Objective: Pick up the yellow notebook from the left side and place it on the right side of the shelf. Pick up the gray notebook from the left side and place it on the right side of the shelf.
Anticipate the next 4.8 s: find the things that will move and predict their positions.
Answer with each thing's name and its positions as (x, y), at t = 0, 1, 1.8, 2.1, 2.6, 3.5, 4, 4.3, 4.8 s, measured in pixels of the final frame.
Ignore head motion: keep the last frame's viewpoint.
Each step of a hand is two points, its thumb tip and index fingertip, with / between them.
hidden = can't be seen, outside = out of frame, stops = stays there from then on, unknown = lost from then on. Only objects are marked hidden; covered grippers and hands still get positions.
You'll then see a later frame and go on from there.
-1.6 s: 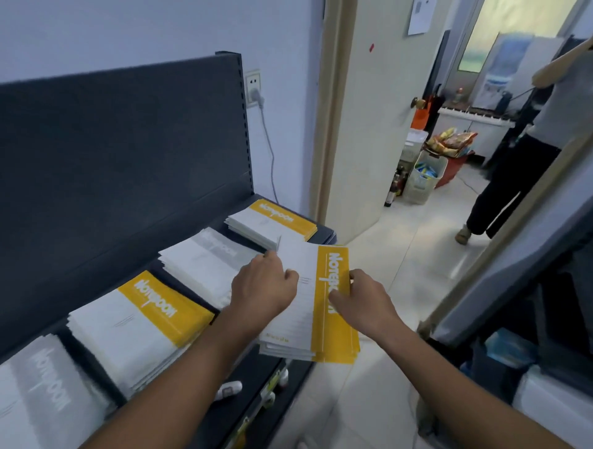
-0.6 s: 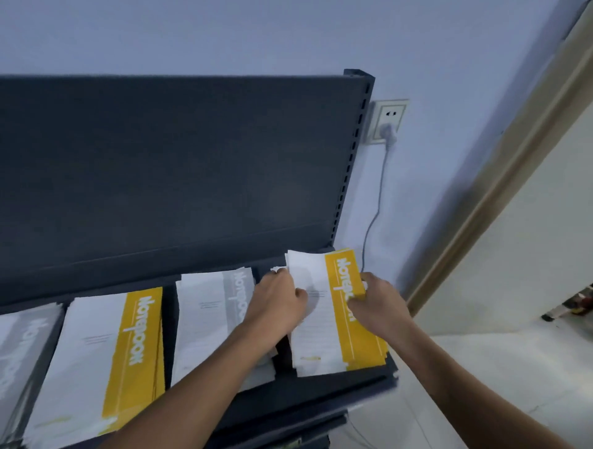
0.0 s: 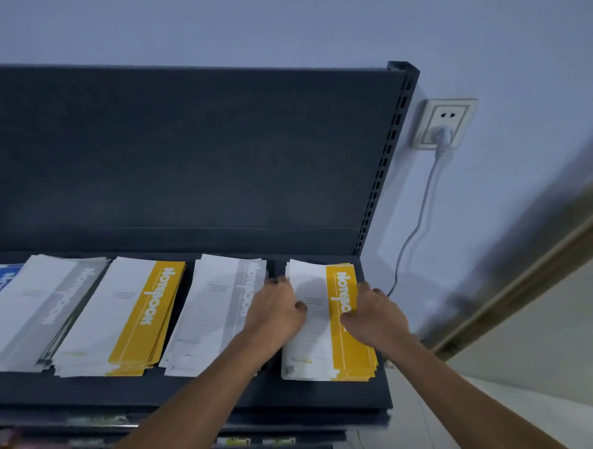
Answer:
left hand: (300, 297)/(288, 287) (168, 311)/(163, 295) outside outside outside outside outside outside outside
right hand: (347, 314)/(355, 299) (213, 298)/(216, 278) outside outside outside outside outside outside outside

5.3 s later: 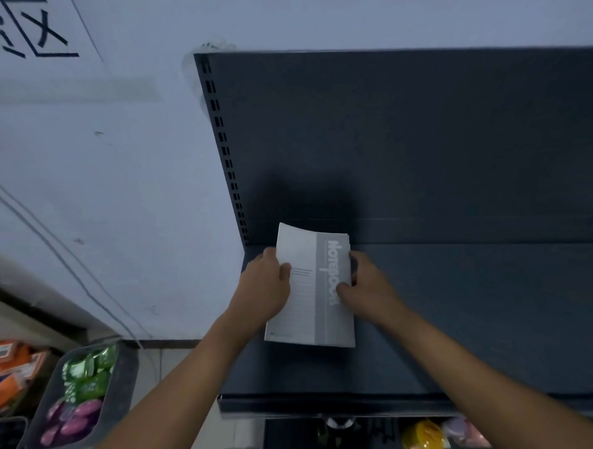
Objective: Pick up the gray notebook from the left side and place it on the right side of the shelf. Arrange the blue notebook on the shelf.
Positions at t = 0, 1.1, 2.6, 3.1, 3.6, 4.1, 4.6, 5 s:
gray and white notebook: (312, 287) outside outside outside outside outside hidden hidden
left hand: (284, 259)/(280, 258) outside outside outside outside outside outside outside
right hand: (340, 284)/(342, 253) outside outside outside outside outside outside outside

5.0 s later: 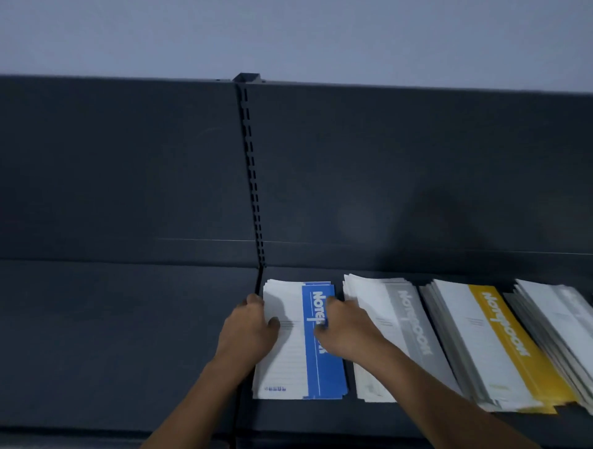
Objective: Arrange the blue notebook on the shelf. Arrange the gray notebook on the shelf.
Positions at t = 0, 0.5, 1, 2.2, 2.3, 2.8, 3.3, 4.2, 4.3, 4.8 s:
stack of blue notebooks: (299, 339) (295, 333) (295, 312) (294, 338) (295, 338) (293, 340) (282, 338) stops
stack of gray notebooks: (398, 333) (398, 333) (398, 333) (398, 333) (398, 333) (398, 333) (399, 339) (420, 327) (423, 334) (417, 337)
left hand: (274, 314)/(262, 308) (278, 311)/(290, 304) (274, 306)/(276, 280) (276, 322)/(257, 320) (277, 322)/(257, 319) (280, 312)/(255, 291) (373, 310)/(353, 306) (404, 321)/(388, 298) (413, 329)/(392, 300) (418, 295)/(395, 296)
right hand: (320, 319)/(327, 314) (307, 308)/(332, 281) (311, 310)/(319, 287) (305, 320)/(320, 303) (305, 320)/(321, 300) (315, 302)/(329, 286) (417, 310)/(423, 306) (437, 323)/(436, 283) (437, 332)/(437, 290) (419, 313)/(422, 290)

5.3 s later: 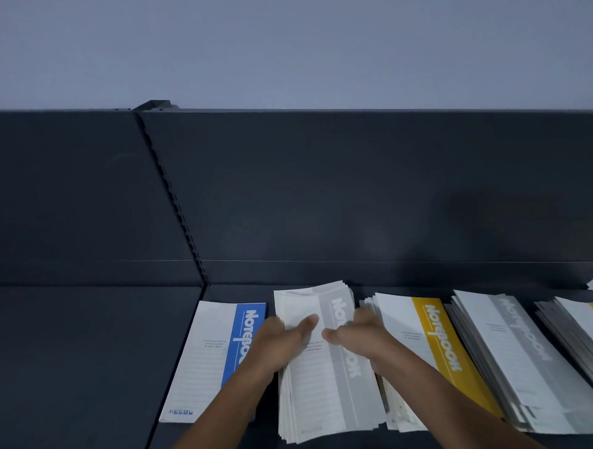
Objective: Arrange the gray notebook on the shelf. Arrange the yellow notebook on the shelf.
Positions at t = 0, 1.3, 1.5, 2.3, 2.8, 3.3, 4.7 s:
stack of gray notebooks: (324, 361) (319, 363) (318, 362) (305, 359) stops
stack of yellow notebooks: (431, 356) (431, 356) (431, 356) (421, 363) (417, 361) (437, 334) (422, 361)
left hand: (316, 314)/(304, 334) (312, 328)/(287, 341) (309, 326)/(282, 344) (409, 330)/(386, 323) (420, 329)/(411, 329) (452, 334)/(422, 306) (417, 336)/(376, 320)
right hand: (322, 328)/(345, 316) (329, 340)/(335, 335) (323, 339)/(344, 347) (451, 336)/(459, 332) (451, 348)/(455, 336) (470, 346)/(473, 319) (439, 348)/(451, 348)

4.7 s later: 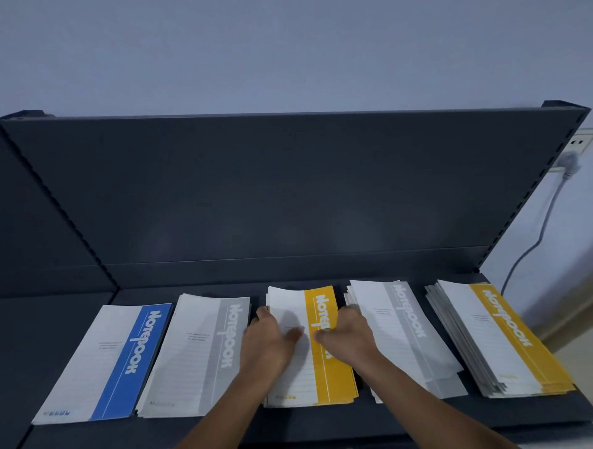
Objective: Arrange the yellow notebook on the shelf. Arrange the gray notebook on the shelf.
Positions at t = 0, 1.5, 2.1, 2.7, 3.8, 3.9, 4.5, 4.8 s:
stack of gray notebooks: (405, 336) (407, 333) (434, 321) (417, 335) (419, 344) stops
thick stack of yellow notebooks: (498, 338) (498, 338) (498, 338) (498, 338) (498, 338) (498, 338) (490, 341) (503, 324)
left hand: (301, 323)/(270, 311) (409, 305)/(391, 290) (448, 326)/(410, 288) (417, 313)/(379, 308) (432, 303)/(410, 277) (457, 308)/(435, 287) (494, 303)/(477, 310) (520, 291)/(503, 283)
right hand: (320, 333)/(329, 331) (429, 335)/(425, 312) (445, 334)/(450, 298) (431, 325)/(428, 306) (459, 307)/(464, 290) (488, 307)/(493, 290) (536, 328)/(532, 324) (547, 318)/(536, 306)

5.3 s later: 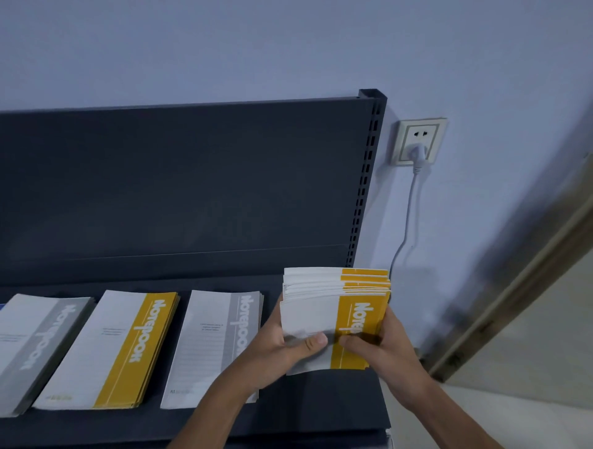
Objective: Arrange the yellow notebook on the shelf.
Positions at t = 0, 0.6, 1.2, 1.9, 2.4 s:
thick stack of yellow notebooks: (334, 318) (335, 323) (333, 320) (326, 332) (323, 339)
left hand: (330, 334)/(314, 293) (330, 323)/(308, 288) (332, 320)/(306, 274) (313, 319)/(302, 318) (309, 324)/(292, 328)
right hand: (342, 341)/(349, 306) (343, 330)/(352, 304) (346, 329)/(356, 297) (343, 332)/(345, 321) (335, 337)/(345, 336)

